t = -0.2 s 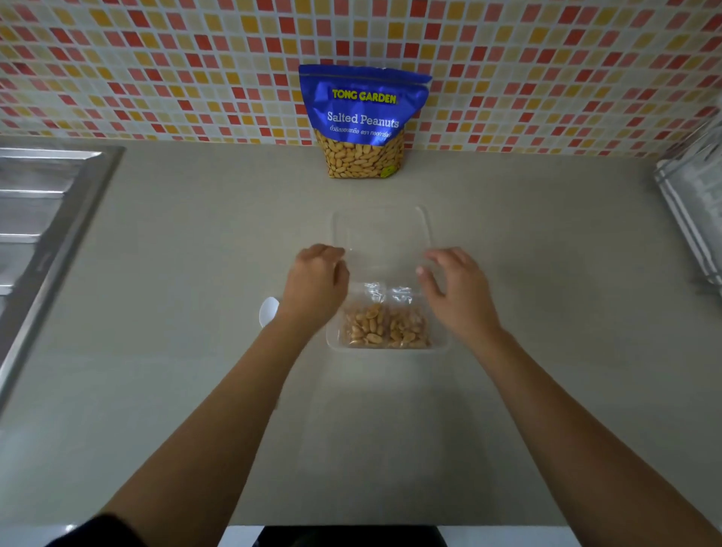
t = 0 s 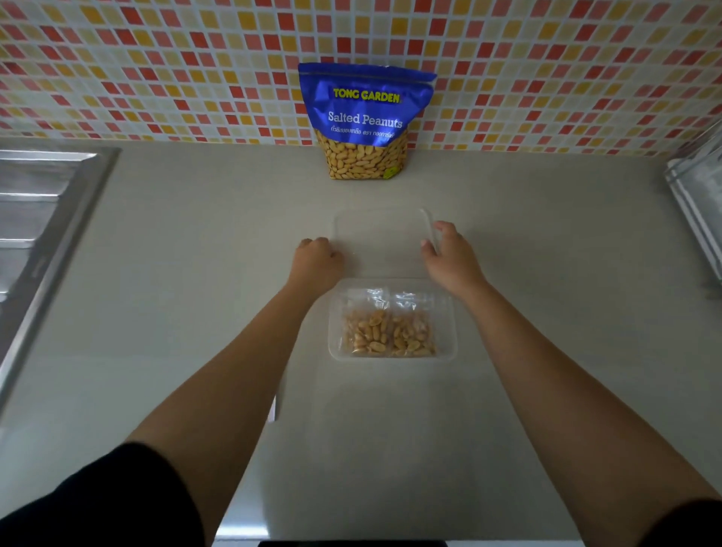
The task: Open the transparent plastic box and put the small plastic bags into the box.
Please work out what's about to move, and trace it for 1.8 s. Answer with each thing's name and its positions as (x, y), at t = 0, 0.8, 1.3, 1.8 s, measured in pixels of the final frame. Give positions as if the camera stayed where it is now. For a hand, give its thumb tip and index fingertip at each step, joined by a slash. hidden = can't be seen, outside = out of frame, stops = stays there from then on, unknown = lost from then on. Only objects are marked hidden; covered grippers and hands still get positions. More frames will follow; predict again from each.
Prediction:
transparent plastic box lid: (384, 242) (392, 317) (388, 320) (385, 325)
left hand: (330, 252)/(327, 263) (331, 319)/(327, 296) (324, 327)/(324, 301) (323, 328)/(316, 306)
right hand: (424, 242)/(435, 226) (452, 310)/(452, 299) (449, 318)/(450, 297) (448, 314)/(452, 299)

